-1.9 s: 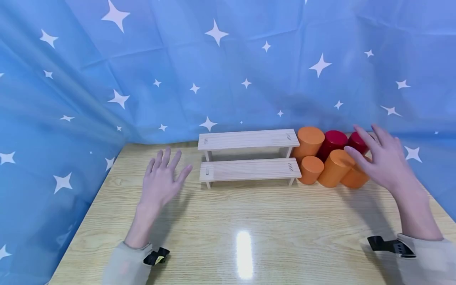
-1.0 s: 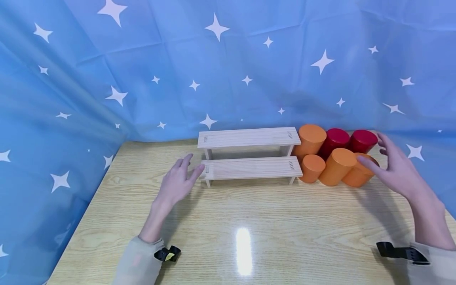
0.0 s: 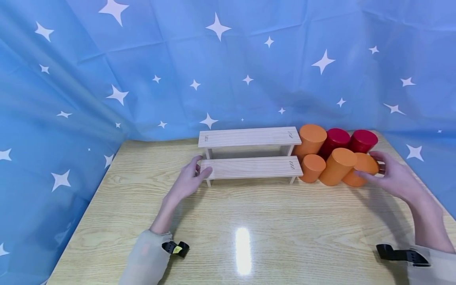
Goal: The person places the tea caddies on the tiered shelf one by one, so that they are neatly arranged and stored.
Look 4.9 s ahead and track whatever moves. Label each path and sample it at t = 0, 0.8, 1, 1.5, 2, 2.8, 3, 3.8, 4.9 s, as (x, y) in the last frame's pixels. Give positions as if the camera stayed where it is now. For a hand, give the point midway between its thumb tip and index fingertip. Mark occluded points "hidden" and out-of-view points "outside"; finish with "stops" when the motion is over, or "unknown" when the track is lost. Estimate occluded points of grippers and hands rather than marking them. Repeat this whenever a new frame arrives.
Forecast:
short wide orange tea caddy: (361, 169) (362, 169) (366, 165) (384, 152) (375, 141) (319, 143) (308, 145) (262, 154) (229, 158)
right hand: (367, 162) (368, 165) (373, 161) (395, 147) (386, 134) (326, 138) (313, 140) (267, 149) (232, 154)

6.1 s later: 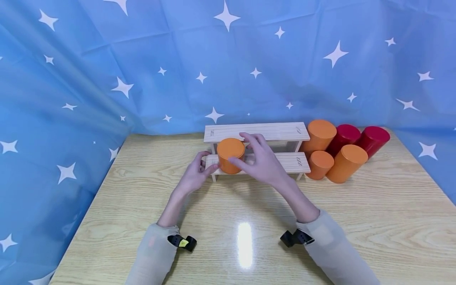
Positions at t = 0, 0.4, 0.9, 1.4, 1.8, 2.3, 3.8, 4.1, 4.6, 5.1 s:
tall slim orange tea caddy: (347, 163) (347, 163) (347, 163) (347, 163) (347, 163) (347, 163) (359, 151) (361, 147) (326, 151) (294, 156)
right hand: (240, 147) (258, 145) (287, 140) (316, 139) (338, 140) (355, 145) (368, 141) (371, 138) (333, 145) (299, 149)

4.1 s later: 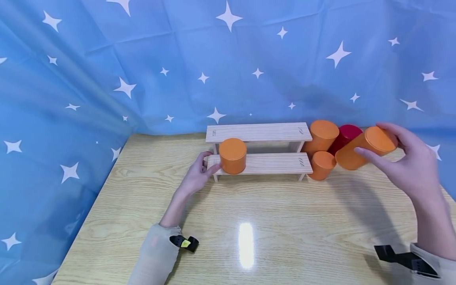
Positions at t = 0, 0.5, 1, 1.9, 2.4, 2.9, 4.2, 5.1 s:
tall slim orange tea caddy: (365, 147) (330, 152) (297, 157) (265, 153) (262, 150) stops
right hand: (374, 138) (336, 145) (301, 149) (265, 144) (262, 142) (267, 139) (323, 149) (327, 159)

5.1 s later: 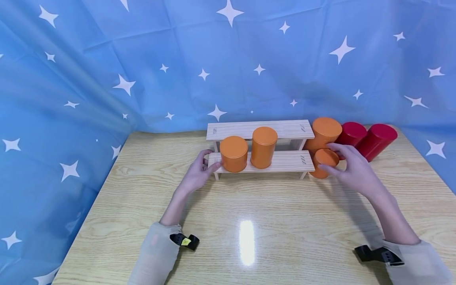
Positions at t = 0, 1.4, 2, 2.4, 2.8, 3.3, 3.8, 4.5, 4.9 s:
small orange tea caddy: (324, 163) (332, 156) (310, 160) (301, 160) (295, 155) (292, 151) stops
right hand: (329, 157) (339, 153) (318, 158) (307, 156) (300, 151) (297, 147) (302, 146) (346, 134) (379, 126)

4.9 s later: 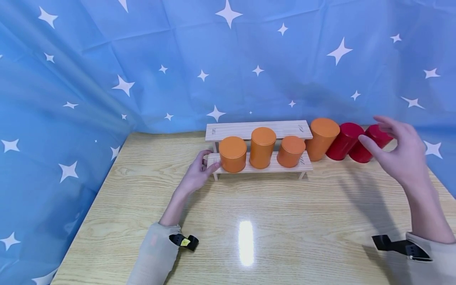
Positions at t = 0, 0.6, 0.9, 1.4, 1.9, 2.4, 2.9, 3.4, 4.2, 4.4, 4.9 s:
tall red tea caddy: (370, 144) (370, 144) (370, 144) (371, 143) (376, 143) (398, 126) (390, 115) (359, 106) (288, 102) (273, 103) (245, 107)
right hand: (376, 127) (386, 130) (388, 130) (382, 134) (390, 133) (415, 118) (409, 107) (378, 99) (303, 94) (286, 94) (253, 98)

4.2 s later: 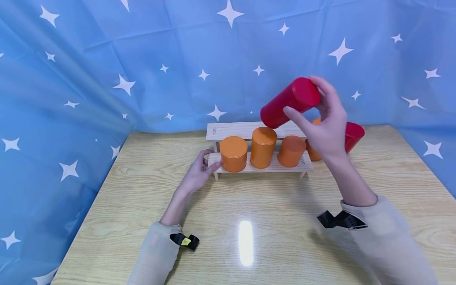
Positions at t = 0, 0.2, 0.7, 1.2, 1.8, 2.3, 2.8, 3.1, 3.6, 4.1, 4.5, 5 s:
tall red tea caddy: (290, 102) (274, 103) (246, 107) (239, 113) (231, 114) stops
right hand: (305, 94) (287, 94) (254, 98) (242, 103) (234, 104) (236, 100) (256, 98) (276, 94) (313, 96) (342, 106) (353, 112) (356, 119)

